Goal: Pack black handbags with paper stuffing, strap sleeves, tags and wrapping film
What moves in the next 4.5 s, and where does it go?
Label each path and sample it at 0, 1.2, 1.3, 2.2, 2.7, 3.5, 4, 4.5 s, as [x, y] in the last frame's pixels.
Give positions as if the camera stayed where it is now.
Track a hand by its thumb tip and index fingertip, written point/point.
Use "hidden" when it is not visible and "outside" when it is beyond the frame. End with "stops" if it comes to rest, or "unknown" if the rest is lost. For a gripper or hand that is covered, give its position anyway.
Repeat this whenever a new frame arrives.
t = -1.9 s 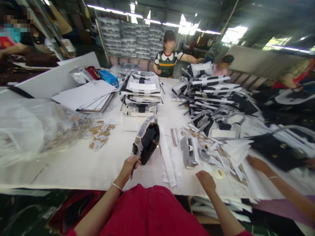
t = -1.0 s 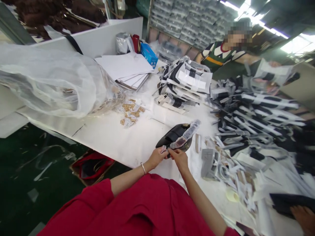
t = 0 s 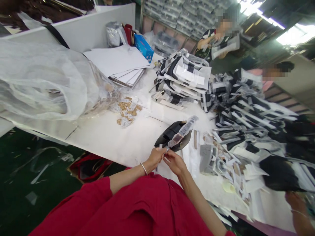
black handbag: [174, 137] [174, 136] [173, 138] [172, 140] [172, 138] [162, 135] stops
clear plastic strap sleeve: hidden hidden hidden [159, 152] [156, 119] [145, 148] [155, 168] [150, 169]
left hand: [168, 147]/[164, 154] [168, 151]/[166, 156] [167, 150]/[164, 155] [164, 156]/[165, 160] [162, 124]/[161, 127] [151, 148]/[147, 148] [156, 174]/[152, 171] [149, 170]/[146, 169]
right hand: [168, 153]/[167, 150] [168, 148]/[166, 151] [173, 151]/[173, 155] [201, 120]/[201, 122] [193, 136]/[195, 139] [177, 152]/[181, 144] [156, 167]/[157, 170] [155, 168]/[154, 169]

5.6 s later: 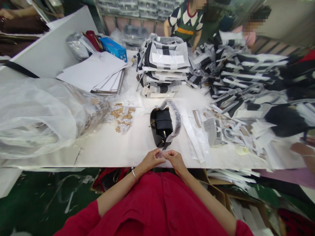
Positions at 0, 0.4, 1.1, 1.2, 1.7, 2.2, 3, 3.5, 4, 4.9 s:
clear plastic strap sleeve: [162, 155] [160, 155] [152, 159] [152, 161] [154, 162] [158, 161] [164, 154] [166, 164] [166, 162] [164, 155]
left hand: [164, 161]/[161, 158] [161, 156]/[159, 158] [151, 158]/[150, 160] [151, 159]/[150, 161] [153, 161]/[152, 163] [158, 161]/[157, 160] [160, 148]/[161, 151] [165, 151]/[164, 155] [163, 151]/[163, 153] [159, 142]/[161, 145]
right hand: [163, 153]/[165, 156] [160, 151]/[166, 157] [162, 154]/[165, 158] [164, 154]/[166, 156] [160, 153]/[162, 155] [161, 154]/[161, 154] [167, 154]/[166, 153] [168, 154]/[168, 154] [169, 155]/[168, 154] [165, 143]/[164, 144]

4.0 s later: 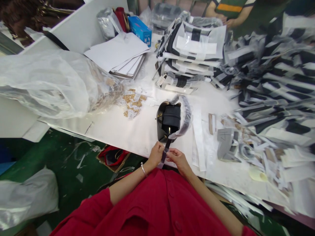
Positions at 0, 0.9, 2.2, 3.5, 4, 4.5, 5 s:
black handbag: [169, 120] [167, 118] [164, 120] [171, 123] [173, 125] [170, 125] [164, 124]
clear plastic strap sleeve: [163, 158] [162, 151] [161, 142] [162, 153] [166, 155] [163, 154] [162, 147]
left hand: [163, 147]/[162, 149] [161, 137]/[162, 140] [164, 154]/[168, 149] [168, 143]/[165, 144] [170, 143]/[167, 145] [168, 144]/[167, 144] [165, 144]/[166, 148]
right hand: [168, 153]/[167, 151] [167, 140]/[166, 141] [160, 135]/[164, 140] [240, 154]/[237, 156] [245, 164]/[242, 165] [230, 168]/[237, 173] [164, 143]/[167, 146]

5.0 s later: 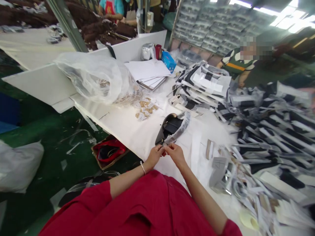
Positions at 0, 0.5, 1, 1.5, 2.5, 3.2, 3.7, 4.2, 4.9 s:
black handbag: [169, 130] [168, 130] [169, 130] [168, 129] [169, 131] [168, 132] [167, 132] [165, 128] [177, 125]
clear plastic strap sleeve: [162, 149] [159, 154] [158, 158] [159, 155] [160, 158] [161, 151] hidden hidden [180, 144]
left hand: [165, 148]/[165, 152] [164, 149]/[164, 153] [165, 149]/[164, 154] [166, 149]/[165, 155] [165, 159]/[163, 163] [171, 124]/[174, 123] [175, 124]/[173, 121] unknown
right hand: [165, 146]/[167, 150] [164, 148]/[166, 151] [164, 150]/[165, 150] [164, 143]/[161, 147] [166, 146]/[165, 149] [162, 150]/[173, 148] [163, 145]/[174, 141] [168, 144]/[170, 139] [181, 138]/[182, 137]

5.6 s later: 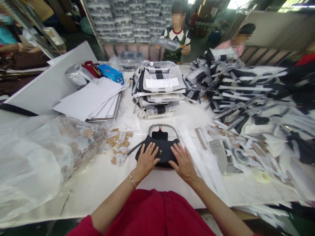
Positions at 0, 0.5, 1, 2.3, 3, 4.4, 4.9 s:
black handbag: [159, 151] [159, 153] [159, 167] [160, 167] stops
left hand: [158, 157]/[158, 148] [162, 159]/[159, 149] [158, 175]/[161, 163] [154, 182]/[158, 171] [150, 175]/[156, 168] [153, 183]/[159, 179] [153, 183]/[160, 179]
right hand: [171, 162]/[172, 148] [168, 173]/[162, 157] [162, 186]/[162, 167] [164, 183]/[158, 173] [170, 179]/[159, 172] [159, 169]/[157, 170] [158, 170]/[158, 172]

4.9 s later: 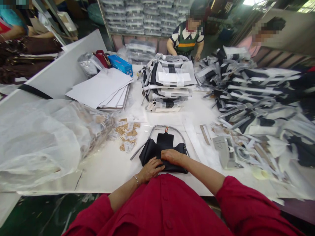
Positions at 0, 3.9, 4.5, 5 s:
white translucent tissue sheet: hidden [251, 228] [201, 157] [165, 146]
right hand: [164, 159]/[163, 161] [252, 206]/[252, 211] [214, 144]/[206, 136] [171, 140]/[167, 140]

